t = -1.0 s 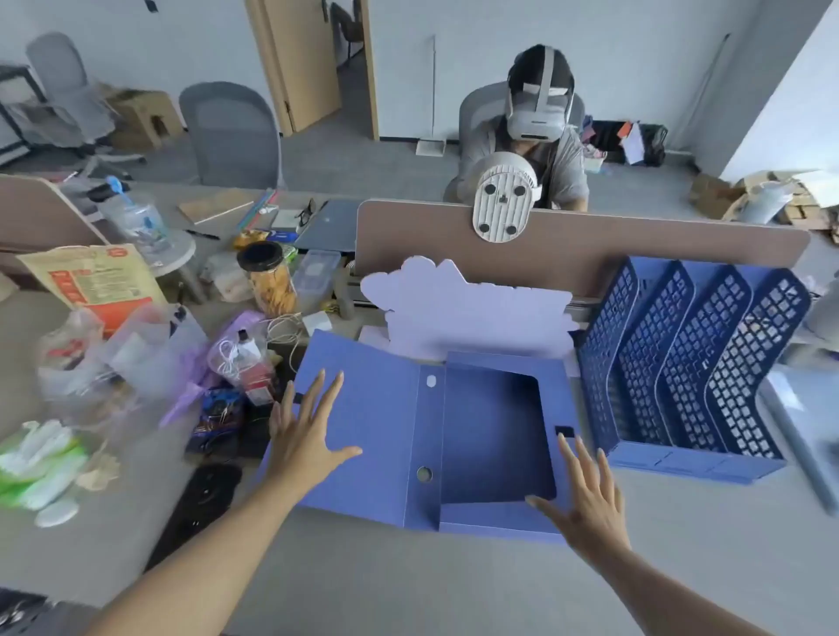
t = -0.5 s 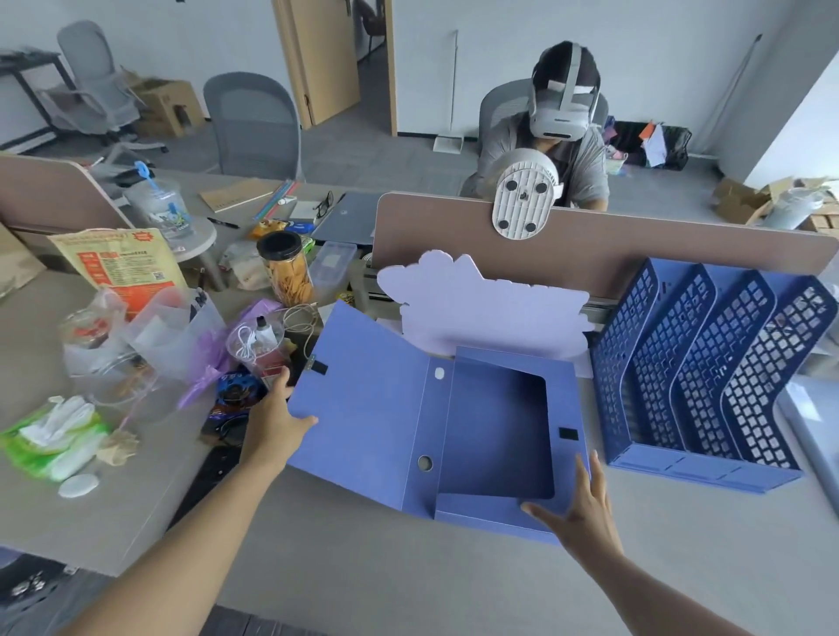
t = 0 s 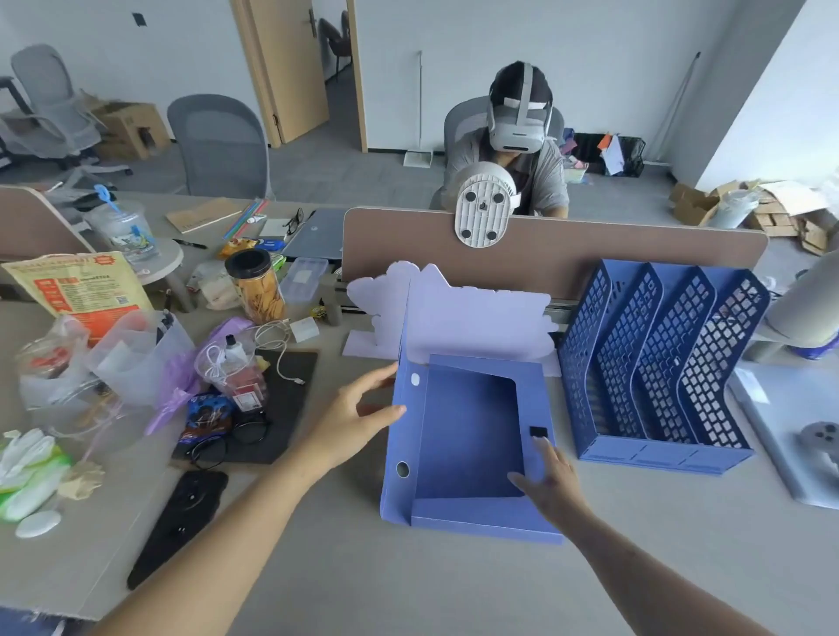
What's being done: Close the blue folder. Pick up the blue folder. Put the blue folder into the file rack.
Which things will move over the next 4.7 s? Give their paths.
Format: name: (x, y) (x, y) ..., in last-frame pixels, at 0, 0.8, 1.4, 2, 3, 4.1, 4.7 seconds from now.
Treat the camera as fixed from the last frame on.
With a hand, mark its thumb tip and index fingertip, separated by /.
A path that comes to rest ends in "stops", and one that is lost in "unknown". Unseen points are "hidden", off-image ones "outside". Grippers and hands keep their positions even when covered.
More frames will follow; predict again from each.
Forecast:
blue box folder: (467, 443) (486, 434) (495, 445) (494, 446) (599, 335) (699, 312) (661, 318)
left hand: (400, 406)/(400, 362) (477, 444)/(424, 403) (492, 454)/(446, 401) (491, 457)/(447, 402) (554, 380)/(521, 292) (722, 282)/(683, 257) (658, 339)/(636, 287)
right hand: (510, 475)/(533, 440) (530, 441)/(548, 400) (536, 482)/(555, 433) (535, 491)/(556, 434) (679, 339)/(760, 257) (700, 347)/(803, 284) (642, 386)/(719, 343)

